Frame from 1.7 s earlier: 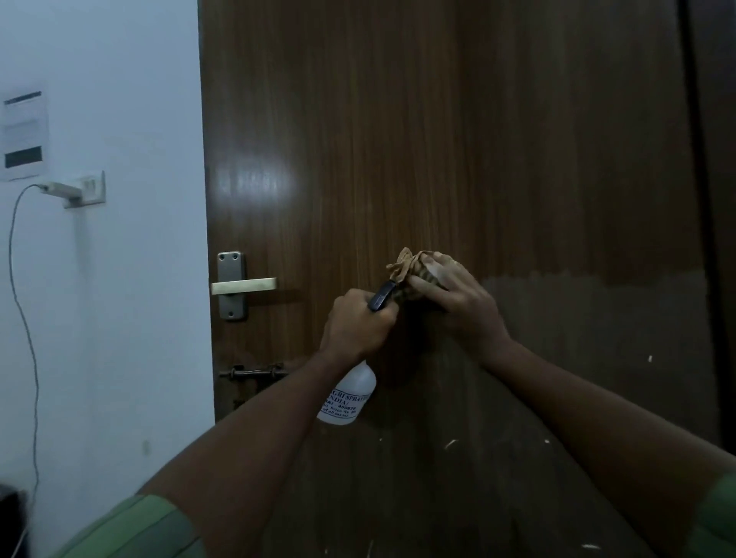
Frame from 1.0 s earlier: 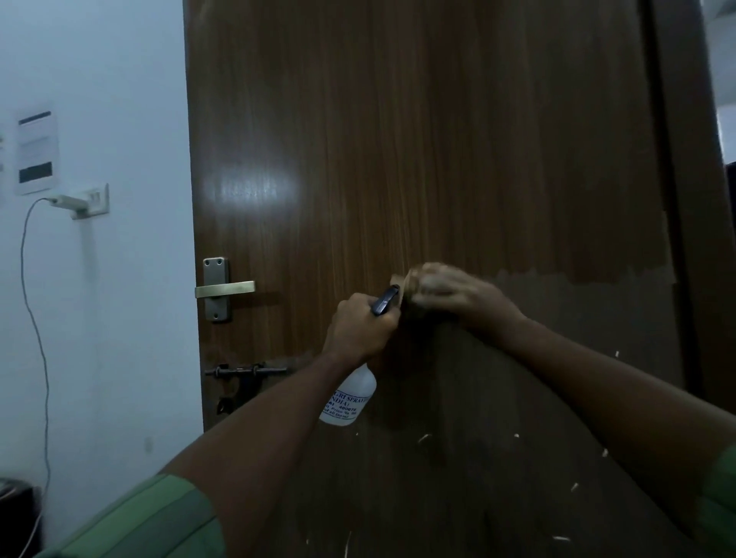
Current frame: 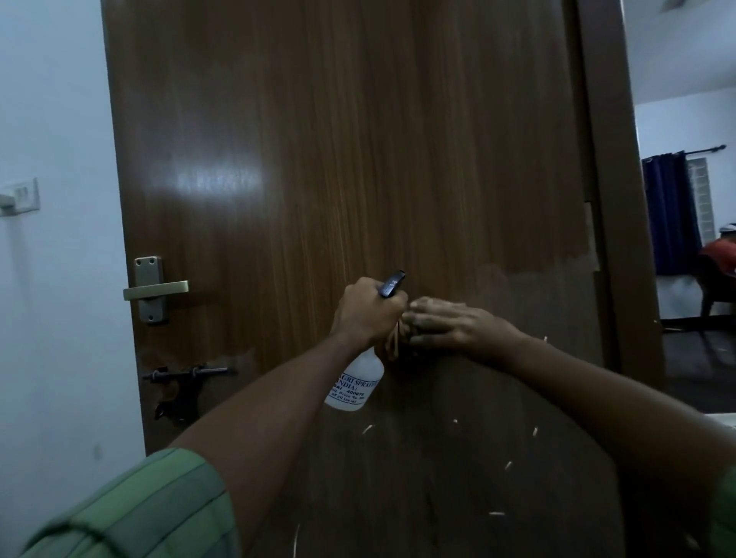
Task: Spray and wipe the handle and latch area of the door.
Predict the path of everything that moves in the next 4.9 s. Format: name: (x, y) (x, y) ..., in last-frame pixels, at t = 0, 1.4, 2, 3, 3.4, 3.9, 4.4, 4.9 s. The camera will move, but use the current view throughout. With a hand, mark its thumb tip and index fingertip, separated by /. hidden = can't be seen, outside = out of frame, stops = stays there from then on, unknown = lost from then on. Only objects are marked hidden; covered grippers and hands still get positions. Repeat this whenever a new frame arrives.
white spray bottle with black nozzle: (360, 368) (445, 364) (485, 357) (493, 415) (488, 417) (466, 420) (426, 433) (388, 449)
brown checked cloth: (405, 334) (519, 254) (561, 262) (576, 355) (549, 363) (530, 339) (510, 300) (458, 339)
left hand: (406, 293)/(399, 313) (494, 295)/(489, 310) (533, 290)/(529, 304) (538, 348)/(532, 362) (528, 346)/(529, 360) (507, 347)/(505, 365) (460, 362)/(458, 379) (425, 373)/(423, 390)
right hand: (442, 336)/(410, 332) (548, 284)/(524, 259) (593, 291)/(568, 263) (591, 374)/(581, 353) (557, 382)/(546, 360) (549, 355)/(531, 337) (524, 325)/(517, 302) (469, 365)/(460, 343)

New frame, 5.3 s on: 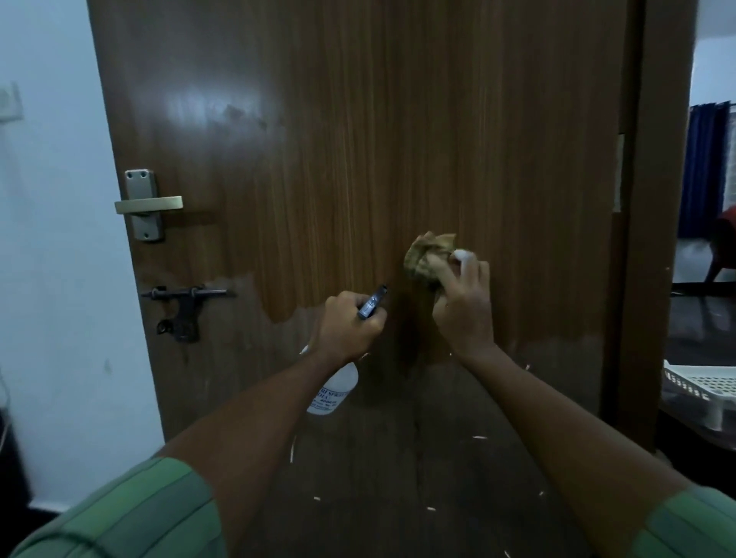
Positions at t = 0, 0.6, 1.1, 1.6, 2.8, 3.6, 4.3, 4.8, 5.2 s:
white spray bottle with black nozzle: (340, 379) (292, 403) (268, 390) (224, 391) (147, 414) (75, 419) (40, 417) (38, 410) (47, 409)
brown checked cloth: (429, 258) (402, 259) (347, 273) (303, 331) (244, 253) (177, 280) (175, 326) (137, 329) (149, 347)
left hand: (380, 311)/(374, 328) (353, 343)/(344, 354) (313, 322)/(306, 338) (274, 318)/(261, 338) (204, 334)/(191, 355) (140, 343)/(121, 364) (94, 329)/(69, 358) (82, 327)/(58, 352) (91, 329)/(66, 353)
right hand: (445, 284)/(434, 262) (423, 282)/(408, 253) (365, 306)/(349, 279) (315, 349)/(282, 334) (266, 277)/(252, 248) (204, 298)/(186, 271) (190, 359)/(170, 335) (136, 356)/(139, 343) (178, 368)/(163, 356)

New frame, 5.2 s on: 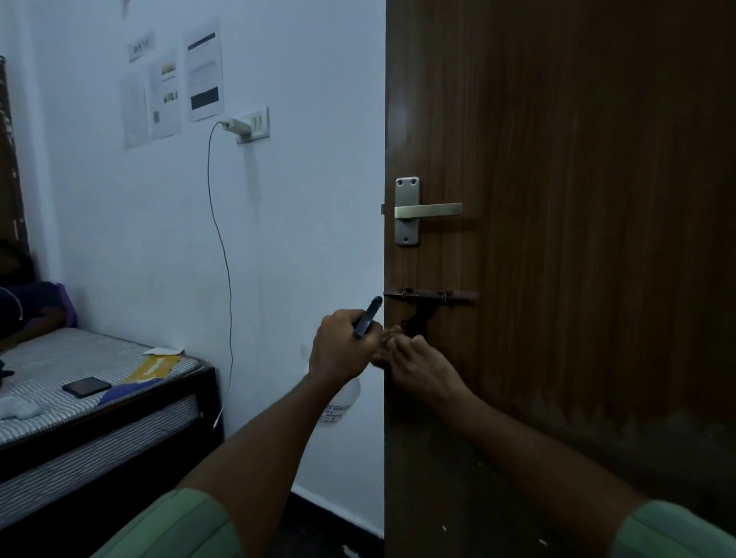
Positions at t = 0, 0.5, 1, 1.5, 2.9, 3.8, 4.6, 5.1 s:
white spray bottle with black nozzle: (344, 392) (360, 384) (372, 369) (381, 367) (346, 452) (399, 506) (403, 496) (419, 496)
brown checked cloth: (388, 344) (418, 352) (439, 289) (433, 266) (402, 353) (403, 373) (431, 352) (463, 383)
dark metal bolt latch hasp: (421, 315) (421, 315) (427, 300) (433, 283) (430, 271) stops
left hand: (370, 324)/(360, 343) (384, 316)/(376, 334) (401, 295)/(393, 318) (416, 292)/(409, 315) (386, 378)/(370, 402) (411, 425)/(406, 457) (424, 418)/(422, 437) (445, 415)/(444, 438)
right hand: (414, 369)/(399, 355) (428, 332)/(424, 333) (453, 278)/(431, 283) (450, 271)/(440, 257) (417, 375)/(407, 358) (431, 398)/(414, 367) (450, 388)/(443, 352) (485, 420)/(459, 387)

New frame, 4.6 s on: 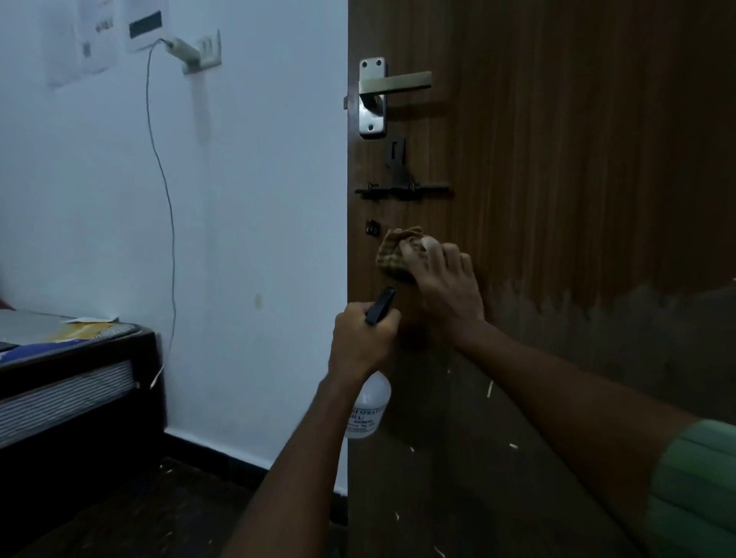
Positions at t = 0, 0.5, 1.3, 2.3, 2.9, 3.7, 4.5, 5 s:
white spray bottle with black nozzle: (369, 395) (388, 390) (434, 391) (518, 388) (564, 391) (624, 373) (657, 350) (708, 354)
brown checked cloth: (399, 253) (432, 286) (489, 287) (542, 349) (620, 262) (672, 288) (735, 259) outside
left hand: (392, 311)/(390, 333) (414, 304)/(414, 327) (469, 308)/(462, 331) (549, 304)/(551, 324) (599, 304)/(601, 324) (658, 278)/(656, 301) (699, 264)/(704, 284) outside
right hand: (419, 292)/(412, 251) (455, 324)/(429, 287) (506, 324)/(492, 285) (561, 357)/(536, 350) (650, 274)/(630, 254) (696, 296)/(668, 286) outside outside

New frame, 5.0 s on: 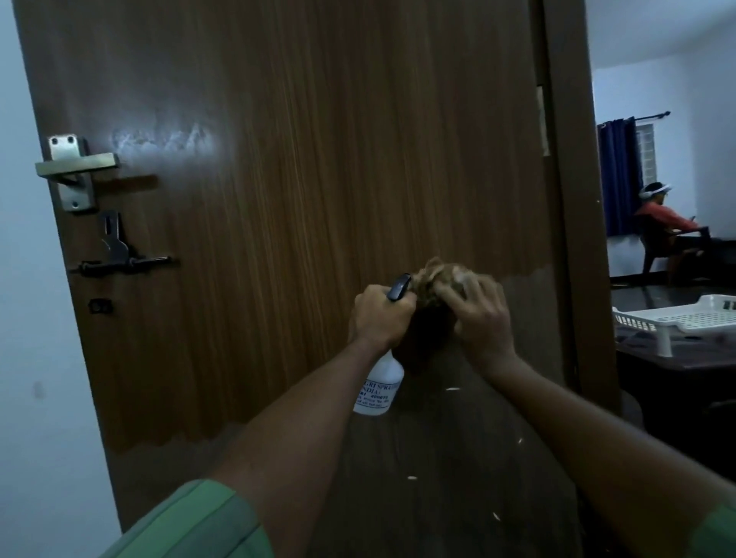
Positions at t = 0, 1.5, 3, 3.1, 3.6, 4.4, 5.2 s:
white spray bottle with black nozzle: (382, 374) (463, 369) (480, 466) (479, 459) (445, 477) (387, 486) (324, 510)
brown checked cloth: (438, 284) (534, 255) (539, 385) (534, 334) (482, 348) (423, 353) (370, 367)
left hand: (411, 296)/(412, 314) (504, 302)/(501, 316) (519, 394)/(513, 415) (515, 388)/(510, 405) (470, 397)/(466, 419) (411, 402)/(409, 424) (351, 426)/(342, 448)
right hand: (456, 302)/(446, 284) (557, 273)/(544, 256) (554, 403)/(544, 380) (562, 364)/(549, 335) (500, 383)/(492, 355) (451, 385)/(434, 358) (398, 395)/(385, 367)

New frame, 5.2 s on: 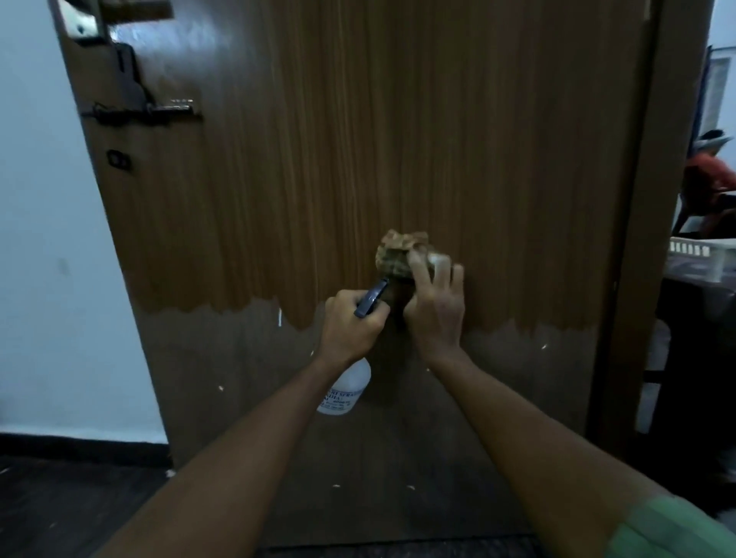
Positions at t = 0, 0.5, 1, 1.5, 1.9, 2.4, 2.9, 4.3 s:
white spray bottle with black nozzle: (350, 379) (283, 409) (231, 423) (194, 434) (156, 448) (121, 459) (74, 461) (60, 510)
brown checked cloth: (403, 255) (339, 299) (304, 346) (269, 337) (237, 338) (187, 324) (171, 351) (159, 338)
left hand: (380, 307)/(370, 327) (322, 331)/(312, 352) (279, 348)/(268, 366) (246, 356)/(237, 372) (211, 366)/(204, 383) (183, 370)/(166, 391) (130, 368)/(102, 401) (139, 425)/(113, 447)
right hand: (430, 285)/(419, 257) (367, 332)/(351, 300) (325, 362)/(304, 338) (281, 350)/(265, 328) (261, 354)/(236, 330) (214, 340)/(193, 309) (203, 370)/(165, 348) (195, 354)/(163, 323)

